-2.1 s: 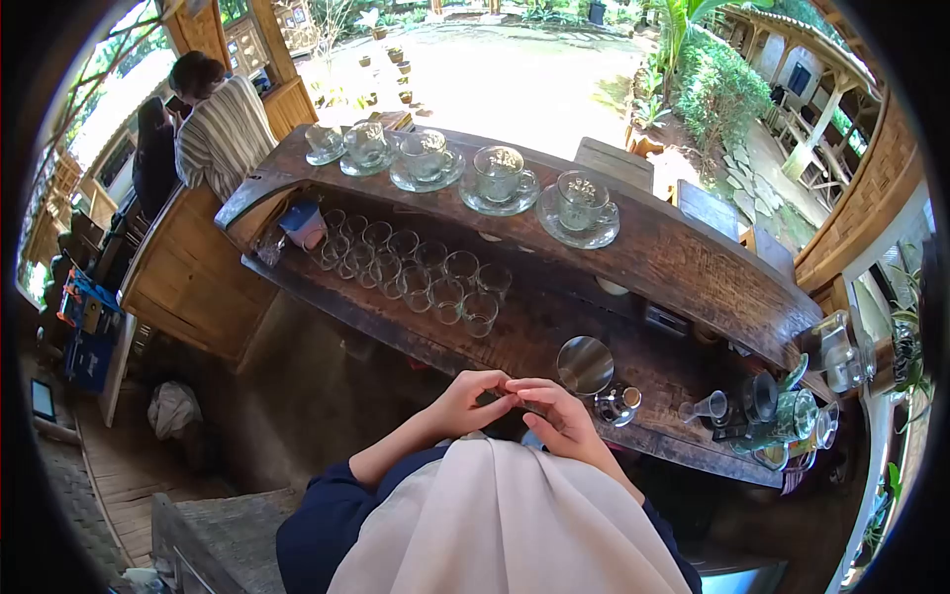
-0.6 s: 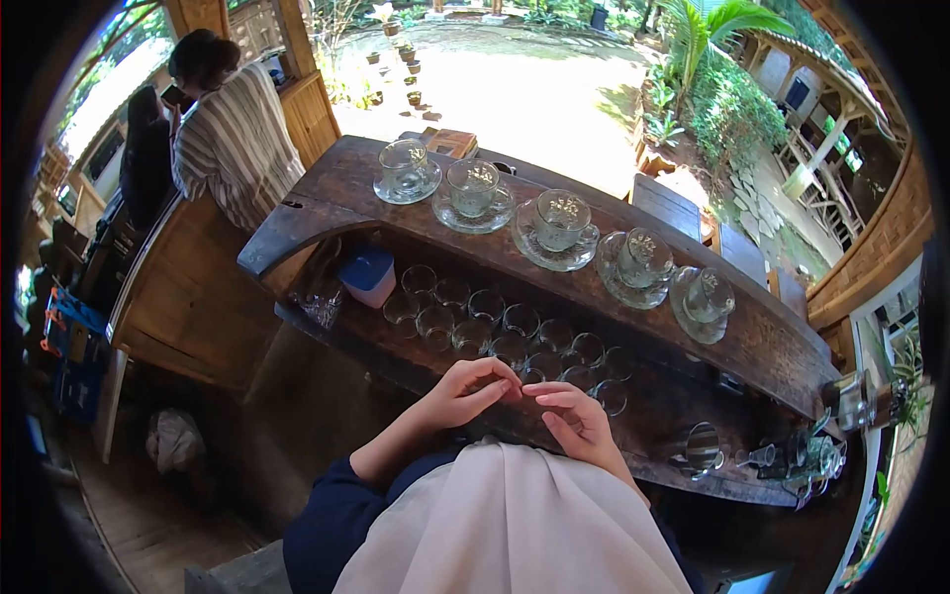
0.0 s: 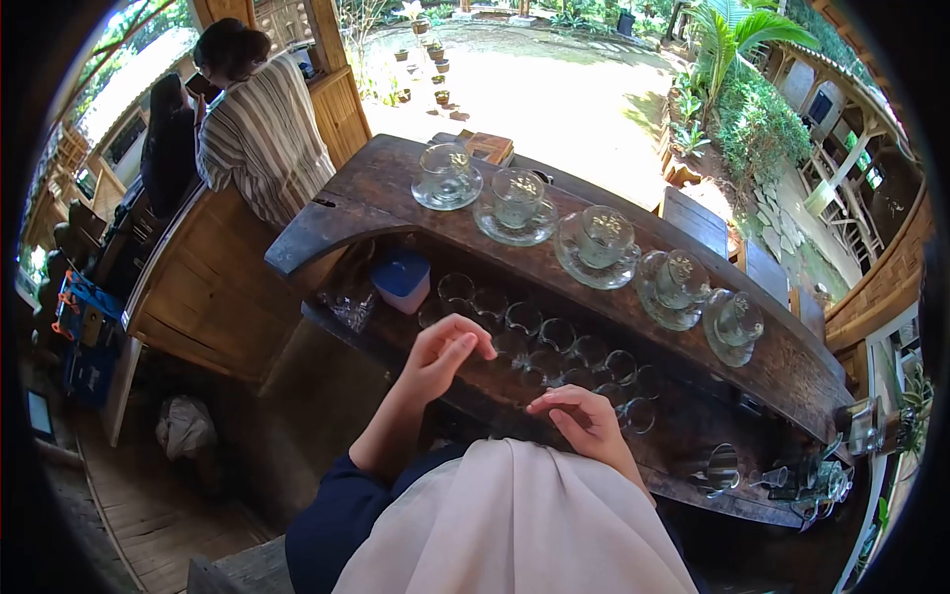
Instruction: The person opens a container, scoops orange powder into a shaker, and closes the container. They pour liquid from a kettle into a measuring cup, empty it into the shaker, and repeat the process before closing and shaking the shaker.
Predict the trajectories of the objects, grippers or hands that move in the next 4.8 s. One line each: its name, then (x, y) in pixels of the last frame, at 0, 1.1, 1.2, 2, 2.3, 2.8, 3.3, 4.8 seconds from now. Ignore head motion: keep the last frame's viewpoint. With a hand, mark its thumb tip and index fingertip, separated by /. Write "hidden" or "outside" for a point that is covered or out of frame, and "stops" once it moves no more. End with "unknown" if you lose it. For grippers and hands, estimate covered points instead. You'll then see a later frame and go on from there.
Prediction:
translucent plastic container of orange powder: (408, 293) (394, 294) (394, 294) (386, 311) (398, 311) (399, 284) (405, 299) (409, 300)
blue square lid: (399, 273) (390, 274) (389, 274) (373, 296) (387, 297) (391, 266) (396, 279) (403, 281)
left hand: (473, 338)/(487, 341) (352, 274)/(353, 258) (354, 275)/(357, 259) (371, 346)/(371, 256) (383, 350)/(385, 266) (380, 292)/(380, 267) (382, 296)/(381, 277) (569, 381)/(604, 339)
right hand: (553, 416)/(543, 400) (398, 302)/(399, 250) (395, 303)/(399, 249) (376, 337)/(358, 261) (389, 341)/(376, 263) (384, 299)/(394, 239) (393, 309)/(396, 251) (587, 428)/(655, 384)

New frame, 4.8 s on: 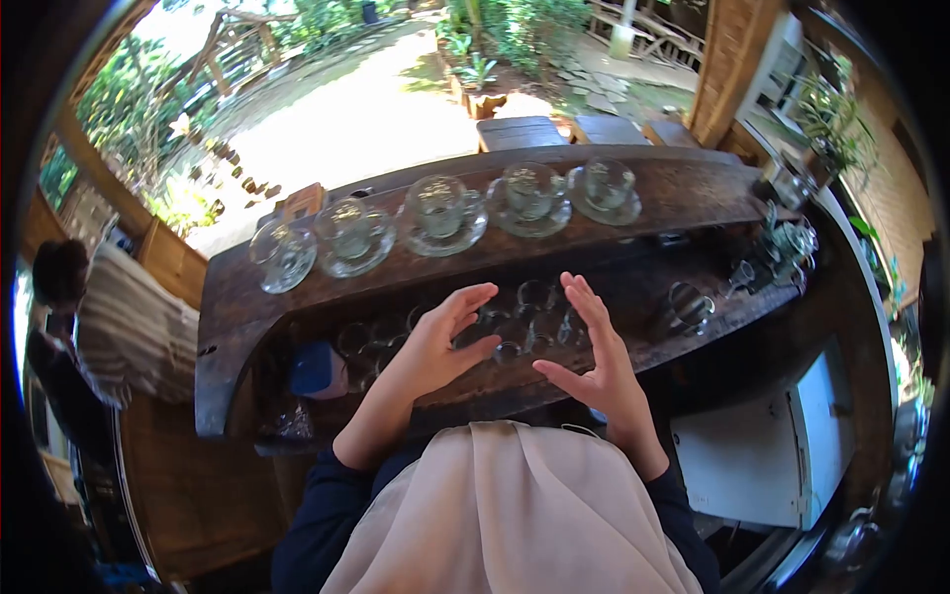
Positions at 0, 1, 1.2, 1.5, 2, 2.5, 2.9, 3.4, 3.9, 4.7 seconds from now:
steel shaker cup: (687, 306) (684, 308) (683, 308) (680, 311) (628, 350) (454, 392) (398, 414) (390, 415) stops
left hand: (493, 344)/(493, 287) (678, 364)/(663, 306) (673, 357)/(658, 302) (665, 349)/(658, 303) (592, 388)/(605, 338) (449, 437)/(455, 398) (401, 445)/(397, 402) (398, 442)/(386, 395) (365, 429)/(357, 432) (335, 385)/(289, 370)
right hand: (538, 370)/(561, 290) (664, 336)/(704, 298) (662, 336)/(696, 299) (660, 337)/(685, 304) (606, 402)/(632, 339) (464, 437)/(472, 369) (417, 444)/(417, 385) (412, 441)/(413, 382) (447, 452)/(449, 383) (415, 439)/(390, 393)

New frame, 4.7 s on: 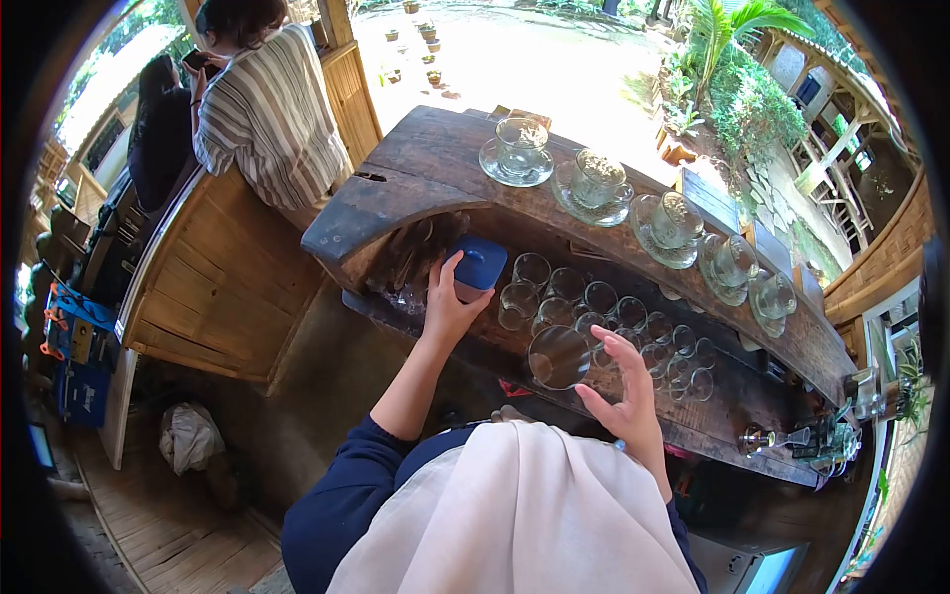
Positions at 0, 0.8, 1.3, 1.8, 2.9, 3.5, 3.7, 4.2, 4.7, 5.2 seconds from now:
translucent plastic container of orange powder: (475, 282) (515, 322) (588, 381) (618, 392) (653, 424) (611, 389) (586, 371) (487, 332) (380, 347) (383, 364)
blue square lid: (477, 261) (518, 314) (599, 373) (632, 385) (633, 357) (576, 329) (538, 333) hidden hidden hidden
left hand: (489, 294)/(459, 250) (503, 370)/(502, 284) (557, 432)/(619, 347) (606, 436)/(683, 372) (631, 346)/(661, 333) (567, 343)/(612, 309) (530, 339)/(584, 301) (510, 378)/(486, 316) (327, 348)/(370, 315) (338, 363)/(367, 332)
right hand: (579, 390)/(603, 339) (554, 386)/(579, 310) (581, 436)/(642, 329) (605, 444)/(685, 354) (690, 443)/(730, 383) (594, 432)/(695, 357) (570, 428)/(661, 338) (484, 394)/(505, 279) (415, 275)/(401, 269) (421, 269)/(413, 268)

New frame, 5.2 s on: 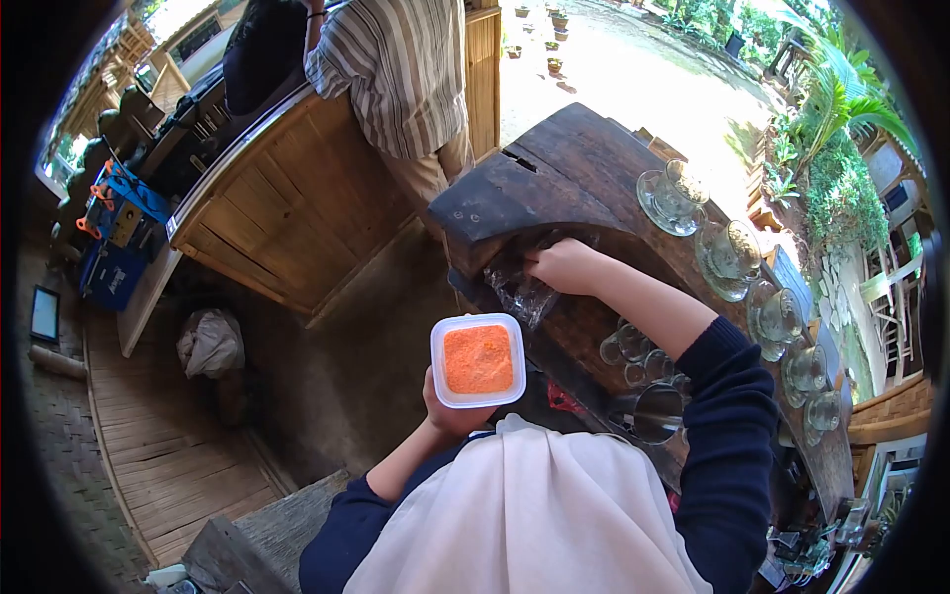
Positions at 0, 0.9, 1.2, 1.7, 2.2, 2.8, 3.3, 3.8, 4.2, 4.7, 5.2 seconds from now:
translucent plastic container of orange powder: (478, 361) (543, 387) (603, 412) (646, 416) (647, 410) (651, 410) stops
blue square lid: hidden hidden (576, 358) (619, 364) (612, 369) (616, 372) (621, 373) (620, 370) (625, 373) (619, 366) (619, 365)
metal spoon: hidden (660, 330) (682, 445) (672, 444) (678, 453) (690, 448) (692, 436) (693, 433) stops
left hand: (446, 356)/(481, 329) (499, 365)/(539, 338) (559, 397)/(603, 343) (611, 400)/(637, 347) (616, 398)/(637, 344) (624, 401)/(637, 346) (629, 401)/(642, 347) (628, 398)/(642, 347) (623, 395)/(656, 357) (626, 392)/(642, 345) (625, 392)/(642, 345)
right hand: (545, 277)/(537, 272) (658, 334)/(672, 329) (700, 457)/(716, 457) (673, 459)/(696, 457) (682, 466)/(698, 458) (714, 454)/(725, 442) (721, 443)/(727, 432) (719, 443)/(728, 431) (717, 445)/(730, 432) (715, 445)/(726, 433) (725, 441)/(738, 430)

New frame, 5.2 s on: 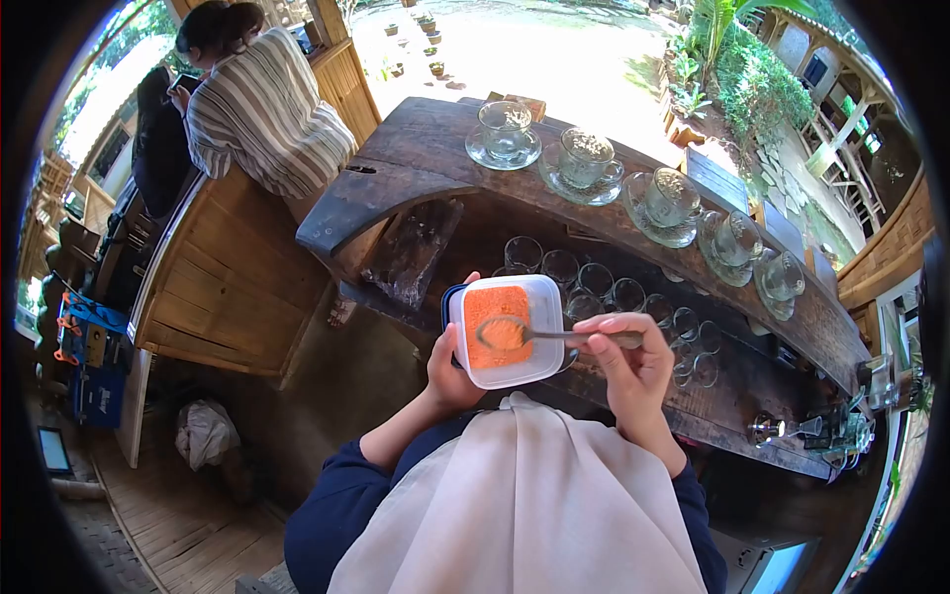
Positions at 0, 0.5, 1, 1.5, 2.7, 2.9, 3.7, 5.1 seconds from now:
translucent plastic container of orange powder: (508, 330) (506, 327) (505, 327) (503, 322) (507, 328) (508, 329) (510, 329) (461, 294)
metal spoon: (549, 336) (547, 334) (546, 333) (544, 332) (544, 346) (546, 341) (551, 337) (577, 349)
left hand: (453, 323)/(479, 277) (451, 319)/(477, 277) (444, 317)/(484, 278) (456, 324)/(477, 269) (451, 319)/(485, 277) (453, 319)/(482, 278) (458, 321)/(485, 276) (413, 298)/(463, 274)

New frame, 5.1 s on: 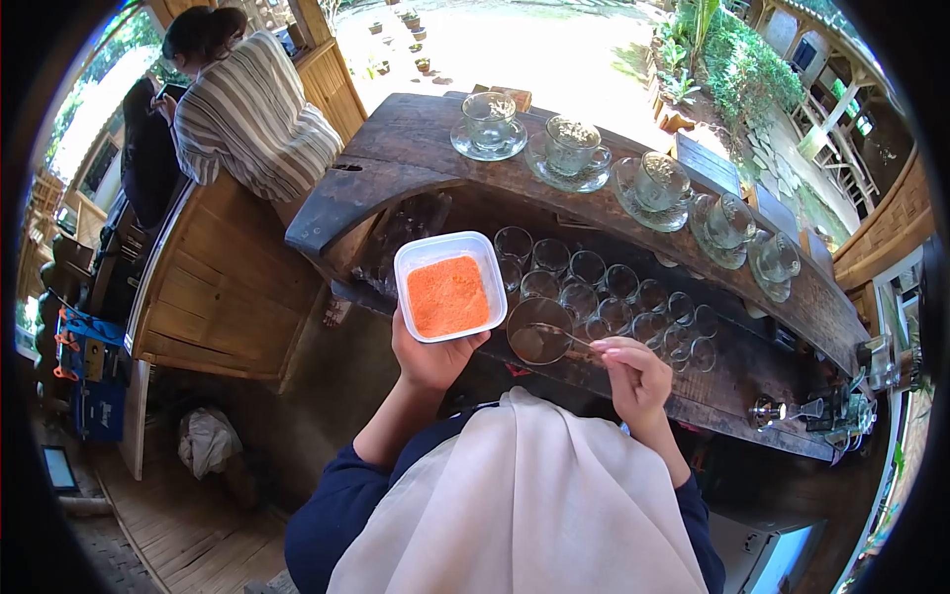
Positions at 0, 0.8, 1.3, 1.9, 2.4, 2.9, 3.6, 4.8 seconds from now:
translucent plastic container of orange powder: (450, 287) (476, 322) (489, 327) (500, 334) (502, 340) (501, 342) (504, 337) (498, 335)
metal spoon: (570, 337) (573, 322) (572, 326) (574, 331) (573, 333) (574, 332) (573, 334) (590, 312)
left hand: (402, 293)/(451, 266) (434, 291)/(514, 288) (458, 314)/(495, 295) (497, 347)/(501, 305) (458, 344)/(502, 312) (444, 326)/(498, 309) (453, 316)/(506, 304) (449, 355)/(498, 312)
right hand: (599, 356)/(602, 350) (596, 330)/(598, 318) (592, 336)/(595, 325) (590, 340)/(595, 331) (589, 344)/(597, 336) (591, 347)/(597, 339) (587, 348)/(589, 338) (614, 329)/(617, 318)

